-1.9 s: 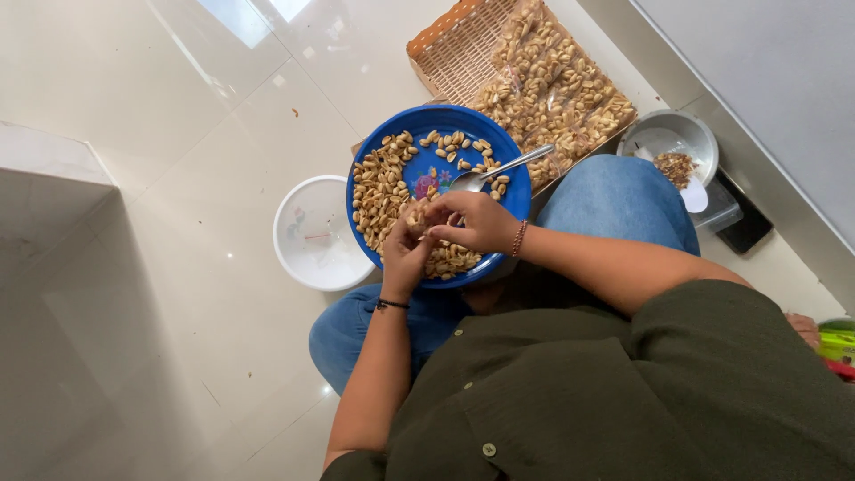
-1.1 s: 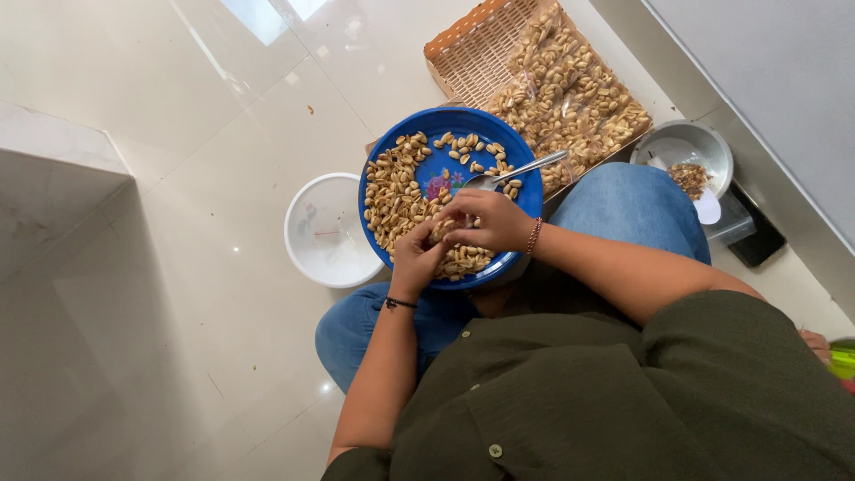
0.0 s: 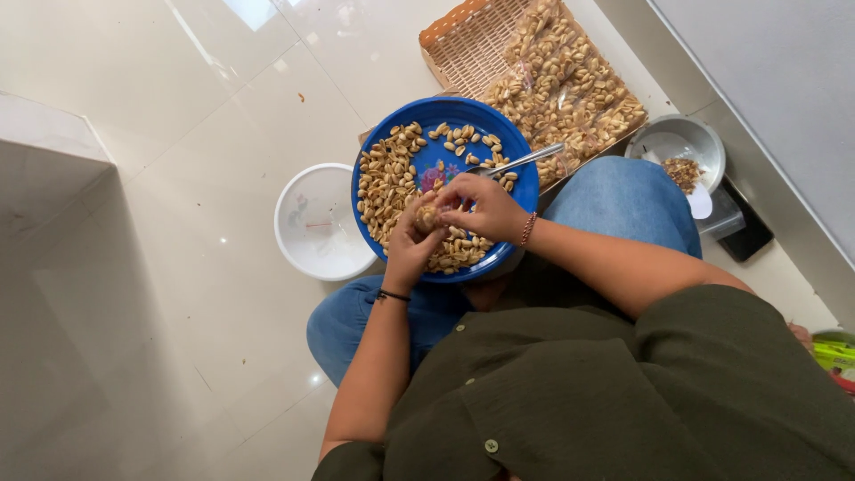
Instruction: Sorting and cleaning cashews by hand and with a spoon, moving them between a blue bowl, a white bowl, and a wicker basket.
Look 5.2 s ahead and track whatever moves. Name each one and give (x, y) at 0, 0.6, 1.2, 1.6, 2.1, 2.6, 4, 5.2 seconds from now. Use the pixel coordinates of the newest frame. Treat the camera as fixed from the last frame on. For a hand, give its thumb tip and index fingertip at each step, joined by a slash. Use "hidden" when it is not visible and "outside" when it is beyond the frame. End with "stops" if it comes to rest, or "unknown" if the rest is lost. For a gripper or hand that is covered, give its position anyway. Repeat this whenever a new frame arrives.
small clear plastic bag of nuts: (429, 216) (487, 108) hidden hidden hidden hidden hidden hidden
left hand: (442, 229)/(436, 206) (417, 218)/(399, 194) (390, 208)/(383, 193) (384, 208)/(378, 194) (379, 210)/(372, 197) (334, 217)/(327, 206) (316, 229)/(312, 225) (416, 233)/(403, 219)
right hand: (438, 221)/(436, 199) (489, 95)/(500, 90) (509, 36)/(515, 29) (503, 53)/(507, 50) (497, 67)/(500, 42) (587, 131)/(585, 119) (572, 135)/(569, 130) (449, 236)/(457, 243)

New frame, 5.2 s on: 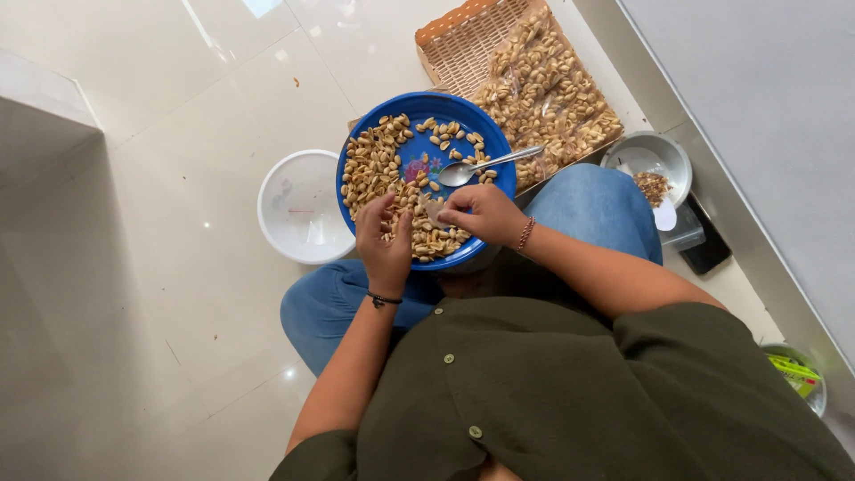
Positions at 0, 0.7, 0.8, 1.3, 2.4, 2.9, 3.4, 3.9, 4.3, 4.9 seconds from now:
small clear plastic bag for nuts: (436, 212) (442, 222) (443, 223) (444, 231) (447, 240) (442, 238) stops
left hand: (409, 209)/(399, 193) (447, 228)/(440, 212) (451, 232)/(441, 213) (456, 235)/(445, 213) (443, 231)/(445, 236) (437, 235)/(433, 247) (438, 234)/(431, 247) (440, 236)/(433, 250) (448, 234)/(432, 194) (445, 234)/(441, 218)
right hand: (442, 217)/(448, 224) (447, 225)/(464, 227) (447, 228)/(465, 229) (442, 235)/(470, 237) (442, 221)/(453, 241) (444, 226)/(439, 231) (448, 229)/(435, 232) (451, 239)/(437, 239) (444, 231)/(436, 228) (441, 238)/(445, 237)

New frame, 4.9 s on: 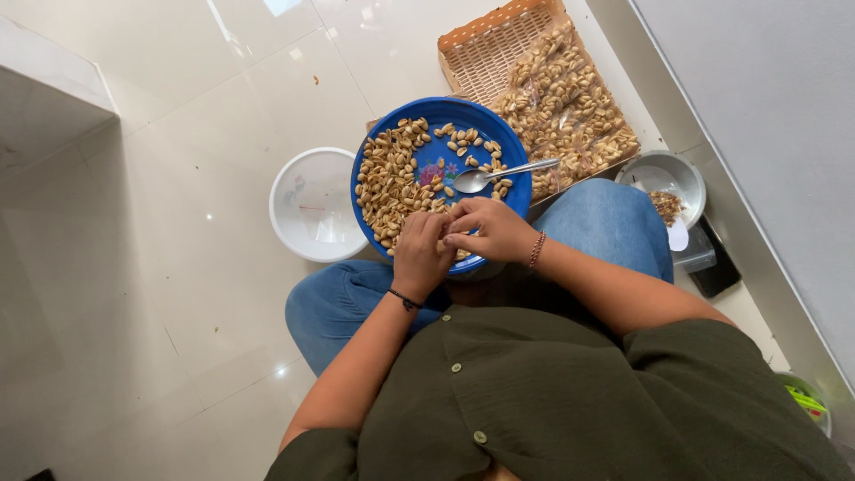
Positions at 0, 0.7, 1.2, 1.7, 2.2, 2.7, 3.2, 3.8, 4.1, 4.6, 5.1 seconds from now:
small clear plastic bag for nuts: (446, 235) (386, 211) (389, 213) (385, 211) (388, 212) (393, 213) (405, 219) (404, 218) (397, 218) (402, 216) (405, 214)
metal spoon: (504, 172) (507, 171) (467, 168) (463, 105) (452, 163) (453, 158) (420, 208) (483, 158) (483, 167) (470, 165) (438, 188)
left hand: (451, 238)/(449, 222) (396, 203)/(386, 201) (403, 205)/(391, 201) (401, 203)/(388, 202) (402, 203)/(387, 199) (408, 208)/(391, 201) (425, 214)/(407, 204) stops
right hand: (448, 241)/(452, 241) (540, 172)/(547, 158) (501, 152)/(488, 150) (505, 88)/(491, 93) (486, 124)/(474, 136) (497, 116)/(482, 126) (434, 193)/(424, 195) (504, 133)/(497, 141) (504, 134)/(496, 146) (509, 122)/(496, 133) (463, 167)/(453, 173)

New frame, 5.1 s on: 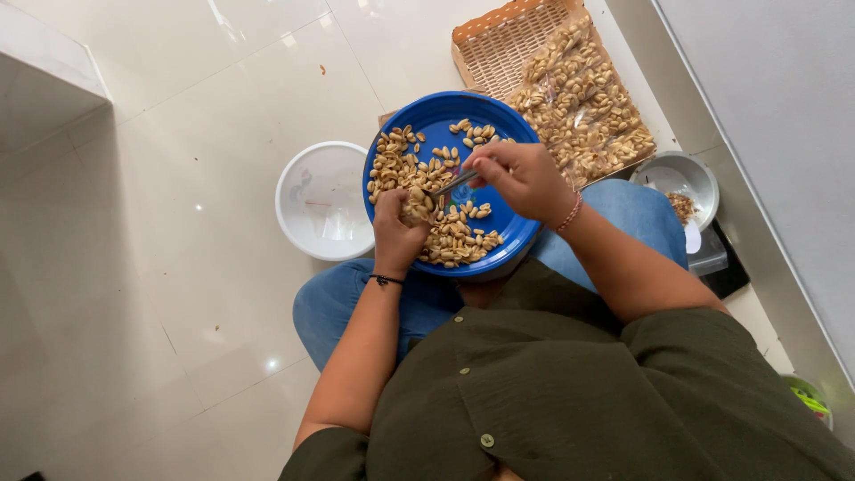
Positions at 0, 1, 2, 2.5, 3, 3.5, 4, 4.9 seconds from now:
small clear plastic bag for nuts: (415, 210) (404, 211) (419, 210) (429, 212) (434, 216) (437, 211) (433, 200) (422, 194)
metal spoon: (454, 183) (505, 170) (523, 194) stops
left hand: (436, 213)/(411, 201) (426, 213)/(414, 191) (437, 217)/(425, 198) (430, 210)/(433, 204) (424, 211)/(433, 214) (443, 217)/(436, 194) (435, 215)/(425, 194) (426, 211)/(423, 200)
right hand: (478, 162)/(467, 169) (526, 136)/(520, 147) (500, 184)/(500, 173) (438, 208)/(438, 202) (441, 199)/(444, 208) (444, 198)/(445, 194) (441, 212)/(442, 191) (443, 199)/(444, 185)

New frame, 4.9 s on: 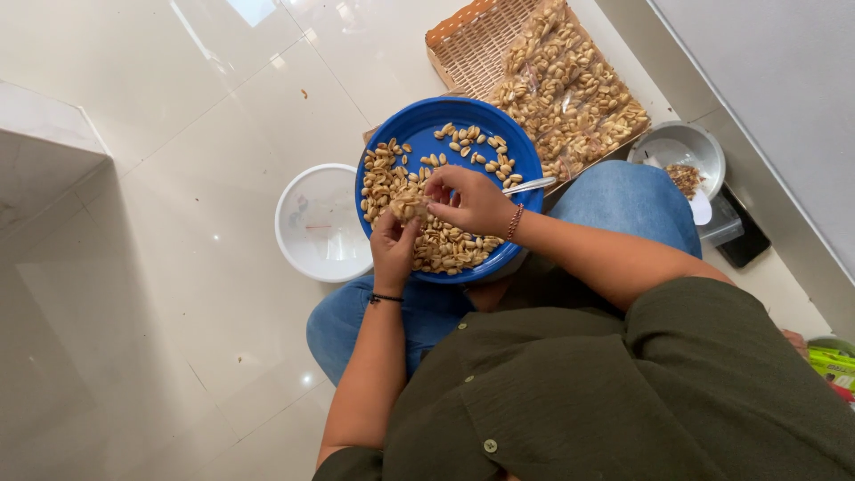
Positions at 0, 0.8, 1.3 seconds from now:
small clear plastic bag for nuts: (409, 206) (425, 215) (425, 229)
left hand: (417, 220)/(413, 210) (435, 223)/(429, 211) (442, 233)/(432, 217)
right hand: (428, 208)/(427, 195) (424, 224)/(408, 197) (426, 226)/(428, 216)

